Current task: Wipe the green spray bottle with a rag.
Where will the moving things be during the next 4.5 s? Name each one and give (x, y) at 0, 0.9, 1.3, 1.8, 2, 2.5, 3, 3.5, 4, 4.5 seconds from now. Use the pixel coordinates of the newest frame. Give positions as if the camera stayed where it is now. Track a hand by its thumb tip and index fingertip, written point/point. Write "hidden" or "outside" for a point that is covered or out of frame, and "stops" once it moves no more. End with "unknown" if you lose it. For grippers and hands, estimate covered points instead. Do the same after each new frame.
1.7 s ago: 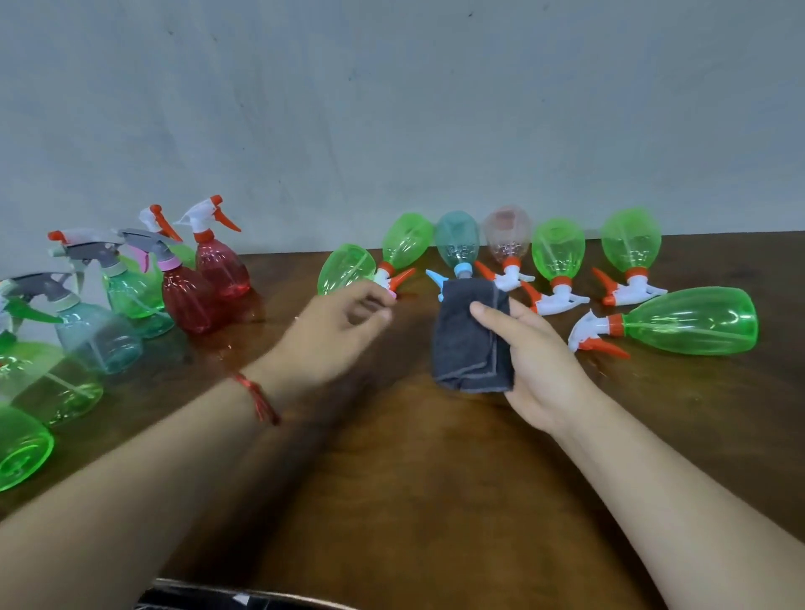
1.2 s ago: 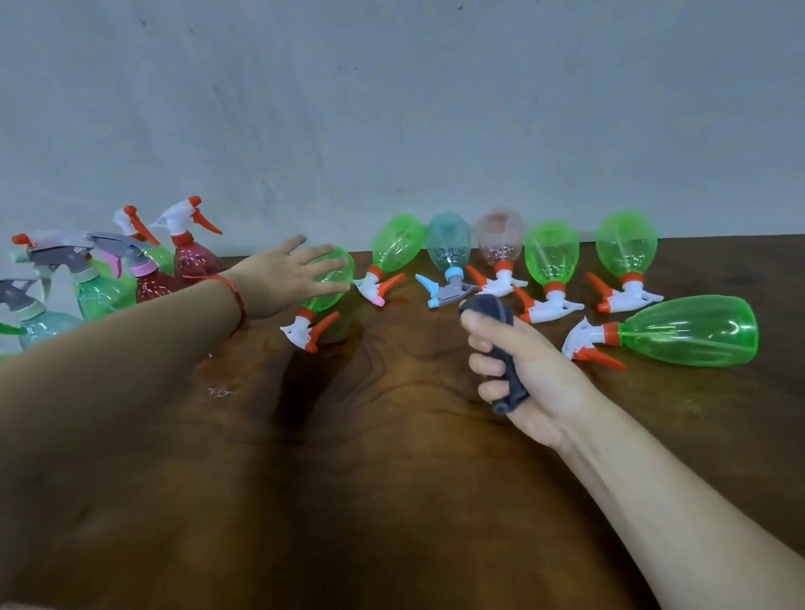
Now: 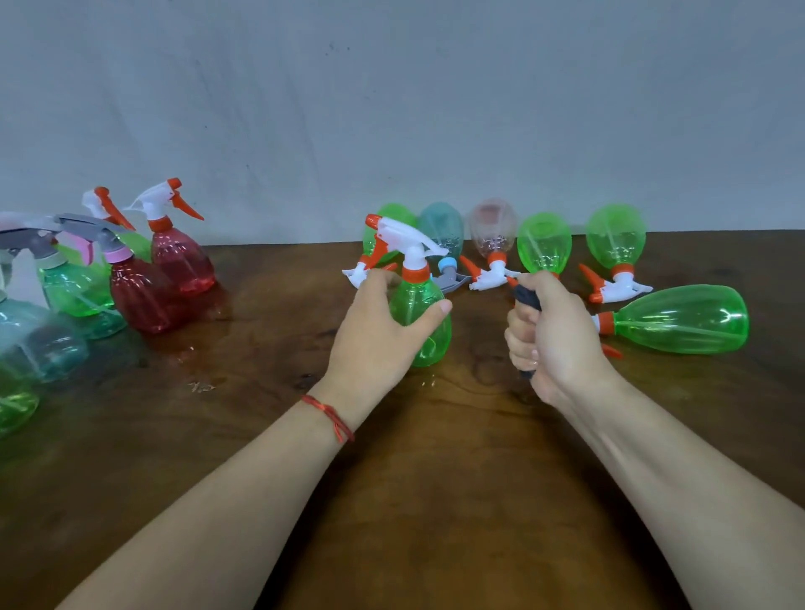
green spray bottle with orange trigger: (420, 308) (413, 300) (459, 325) (458, 326) (456, 322) (413, 298) (454, 322) (457, 327) (414, 300) (419, 300)
dark gray rag: (526, 302) (483, 317) (518, 313) (506, 315) (501, 313) (480, 341) (507, 316) (504, 318) (469, 347) (476, 340)
left hand: (451, 302)/(408, 279) (443, 323)/(391, 243) (482, 403)/(459, 279) (480, 392)/(454, 279) (483, 385)/(450, 276) (457, 354)/(407, 257) (481, 388)/(440, 270) (473, 383)/(452, 279) (460, 359)/(408, 253) (462, 362)/(410, 251)
right hand: (522, 282)/(549, 315) (486, 287)/(467, 288) (520, 281)/(522, 272) (509, 310)/(483, 275) (506, 312)/(480, 276) (495, 330)/(463, 316) (506, 310)/(481, 280) (501, 313)/(480, 284) (476, 340)/(451, 327) (490, 334)/(458, 314)

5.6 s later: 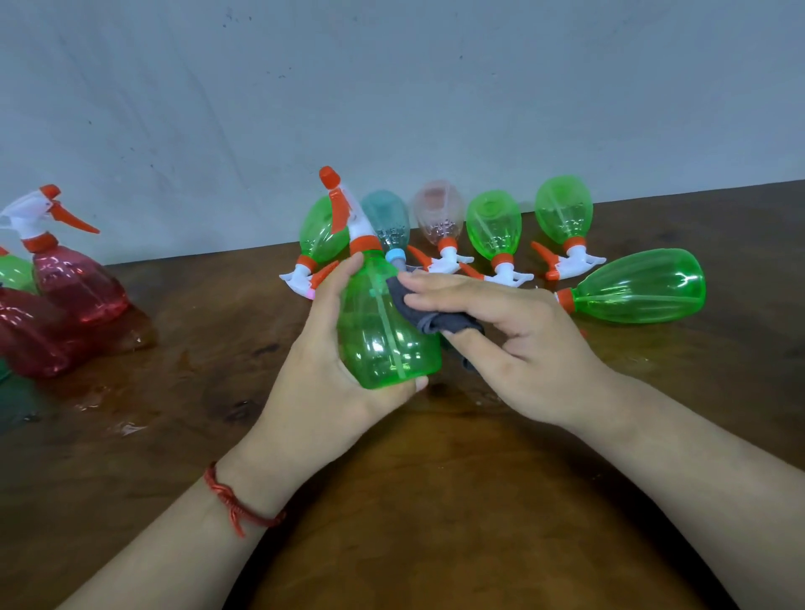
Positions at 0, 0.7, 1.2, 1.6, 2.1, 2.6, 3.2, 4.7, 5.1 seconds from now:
green spray bottle with orange trigger: (380, 312) (364, 298) (407, 326) (360, 306) (384, 317) (413, 329) (379, 315) (412, 328) (368, 305)
dark gray rag: (438, 319) (435, 327) (439, 304) (424, 341) (434, 326) (469, 306) (430, 325) (456, 298) (428, 328)
left hand: (429, 384)/(373, 260) (415, 370)/(354, 251) (442, 385)/(395, 271) (417, 367)/(356, 263) (427, 386)/(374, 262) (443, 408)/(403, 270) (429, 381)/(371, 262) (432, 392)/(405, 276) (416, 368)/(357, 257)
right hand: (454, 319)/(417, 292) (453, 316)/(412, 281) (457, 306)/(415, 272) (452, 334)/(400, 315) (455, 320)/(406, 294) (462, 293)/(430, 268) (448, 318)/(408, 299) (462, 301)/(429, 272) (457, 320)/(414, 304)

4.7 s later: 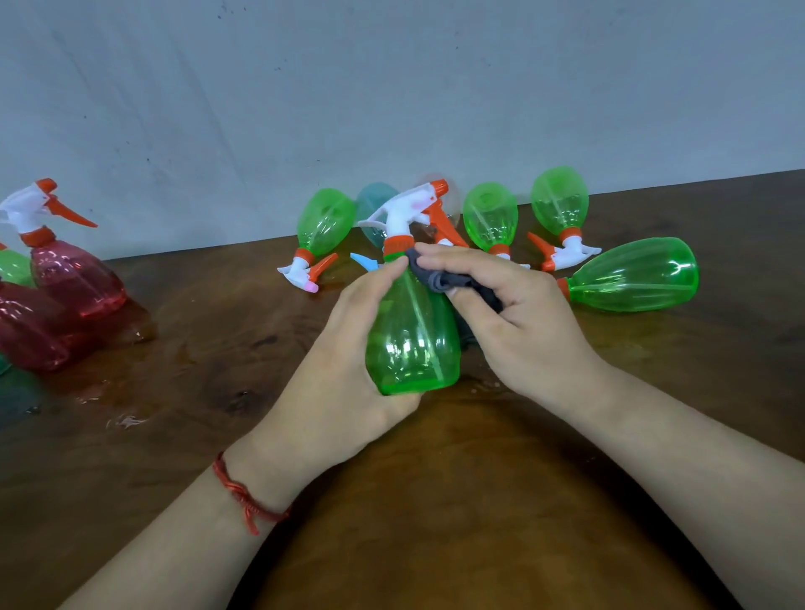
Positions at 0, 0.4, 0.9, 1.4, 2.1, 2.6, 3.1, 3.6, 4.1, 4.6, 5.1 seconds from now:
green spray bottle with orange trigger: (410, 317) (366, 295) (355, 292) (413, 302) (407, 312) (350, 283) (401, 310) (421, 313) (373, 296) (369, 296) (414, 322)
dark gray rag: (453, 287) (426, 317) (424, 323) (468, 275) (446, 291) (418, 327) (442, 294) (469, 283) (431, 308) (432, 317) (464, 292)
left hand: (430, 380)/(402, 266) (414, 357)/(355, 248) (407, 349)/(343, 245) (444, 379)/(380, 251) (438, 376)/(390, 261) (407, 337)/(333, 241) (437, 373)/(385, 255) (443, 390)/(410, 267) (421, 356)/(363, 250) (416, 352)/(359, 254) (434, 390)/(404, 272)
right hand: (459, 290)/(426, 262) (454, 309)/(411, 293) (451, 313)/(402, 295) (467, 276)/(433, 249) (461, 291)/(423, 264) (452, 314)/(404, 300) (465, 293)/(423, 268) (466, 278)/(438, 254) (453, 303)/(414, 284) (455, 308)/(409, 292) (464, 284)/(433, 264)

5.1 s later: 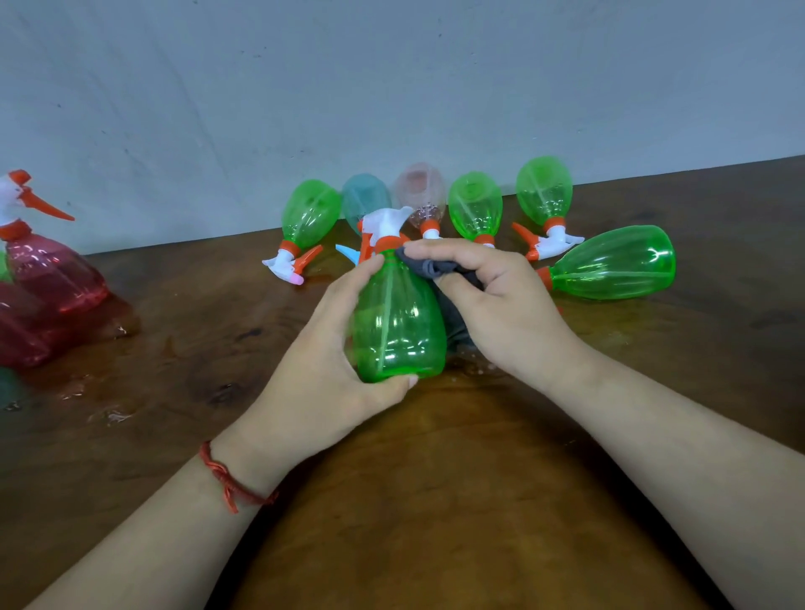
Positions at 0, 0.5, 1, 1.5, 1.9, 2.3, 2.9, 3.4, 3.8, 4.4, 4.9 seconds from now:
green spray bottle with orange trigger: (395, 311) (341, 286) (371, 295) (393, 305) (342, 285) (364, 287) (382, 309) (357, 282) (340, 274) (321, 264) (339, 275)
dark gray rag: (445, 280) (407, 308) (423, 289) (440, 280) (409, 307) (423, 293) (416, 295) (422, 292) (400, 286) (408, 305) (419, 288)
left hand: (415, 378)/(385, 261) (388, 340)/(331, 239) (405, 359)/(359, 243) (412, 375)/(387, 259) (388, 334)/(326, 239) (402, 350)/(349, 241) (413, 367)/(371, 254) (342, 264)/(320, 240) (315, 252)/(357, 247) (298, 251)/(331, 236) (318, 258)/(349, 250)
right hand: (445, 273)/(414, 253) (427, 302)/(384, 282) (441, 286)/(395, 260) (446, 272)/(410, 250) (433, 300)/(384, 279) (442, 286)/(395, 260) (435, 293)/(395, 275) (436, 282)/(405, 265) (425, 283)/(388, 259) (419, 279)/(395, 236) (420, 271)/(401, 249)

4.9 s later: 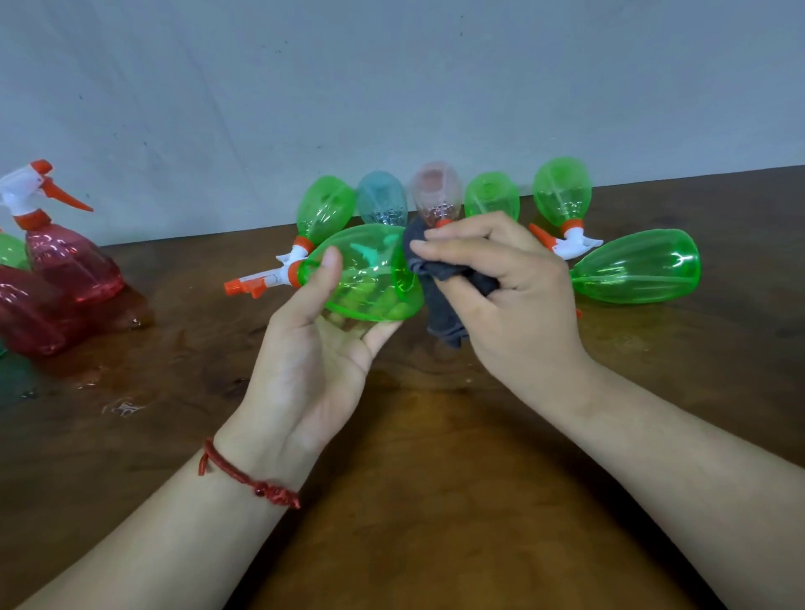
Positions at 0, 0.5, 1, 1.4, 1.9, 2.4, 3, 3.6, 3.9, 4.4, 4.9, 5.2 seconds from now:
green spray bottle with orange trigger: (358, 272) (359, 275) (345, 268) (365, 279) (355, 270) (393, 308) (427, 330) (390, 316) (427, 337) (420, 336) (420, 328) (411, 327)
dark gray rag: (440, 287) (409, 260) (389, 295) (441, 296) (446, 288) (445, 287) (476, 299) (477, 276) (508, 222) (417, 230) (429, 231) (422, 235)
left hand: (339, 253)/(369, 246) (339, 255)/(380, 254) (324, 253)/(372, 255) (343, 258)/(381, 258) (334, 250)/(371, 241) (387, 309)/(398, 261) (433, 323)/(422, 270) (381, 297)/(384, 277) (429, 317)/(426, 294) (439, 315)/(425, 283) (432, 315)/(421, 275) (423, 310)/(411, 267)
right hand: (442, 269)/(423, 246) (434, 268)/(399, 264) (412, 297)/(378, 302) (456, 279)/(425, 266) (463, 276)/(433, 263) (446, 290)/(430, 255) (446, 277)/(440, 254) (478, 246)/(475, 223) (533, 195)/(532, 166) (455, 263)/(415, 240) (477, 250)/(433, 229) (457, 259)/(416, 242)

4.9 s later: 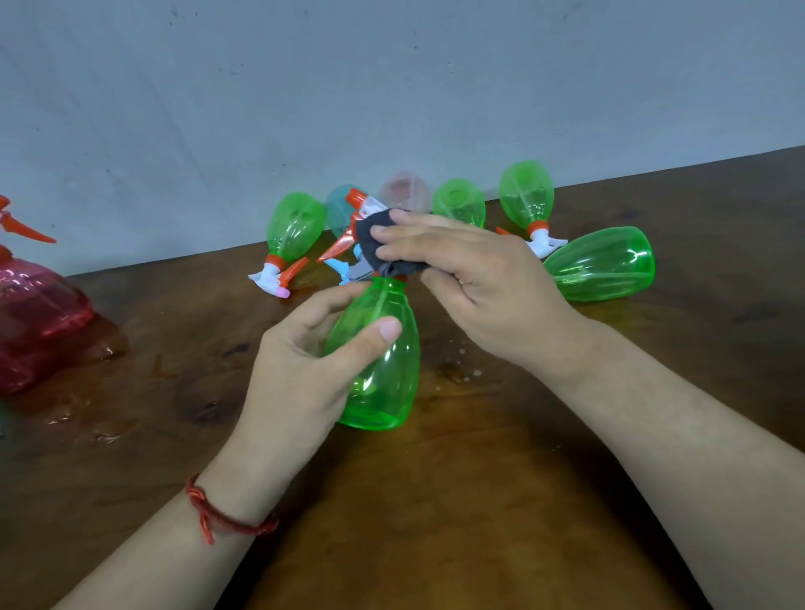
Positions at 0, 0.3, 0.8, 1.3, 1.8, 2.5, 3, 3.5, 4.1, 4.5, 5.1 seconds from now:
green spray bottle with orange trigger: (379, 342) (371, 341) (390, 355) (387, 357) (380, 349) (382, 361) (378, 354) (345, 306) (340, 313) (340, 312) (360, 334)
dark gray rag: (384, 245) (376, 251) (367, 256) (396, 247) (382, 251) (443, 258) (438, 269) (424, 326) (414, 306) (404, 320) (490, 200)
left hand: (388, 329)/(378, 289) (380, 324)/(368, 282) (409, 345)/(394, 303) (395, 341)/(392, 308) (377, 327)/(374, 289) (387, 345)/(382, 303) (381, 332)/(377, 298) (321, 273)/(324, 283) (353, 303)/(333, 273) (320, 285)/(332, 278) (376, 314)/(355, 274)
right hand: (432, 261)/(387, 243) (412, 271)/(371, 257) (406, 269)/(357, 256) (437, 246)/(401, 226) (423, 266)/(381, 250) (446, 249)/(417, 215) (453, 254)/(421, 224) (412, 283)/(392, 257) (426, 269)/(403, 238) (408, 286)/(382, 255) (513, 189)/(501, 154)

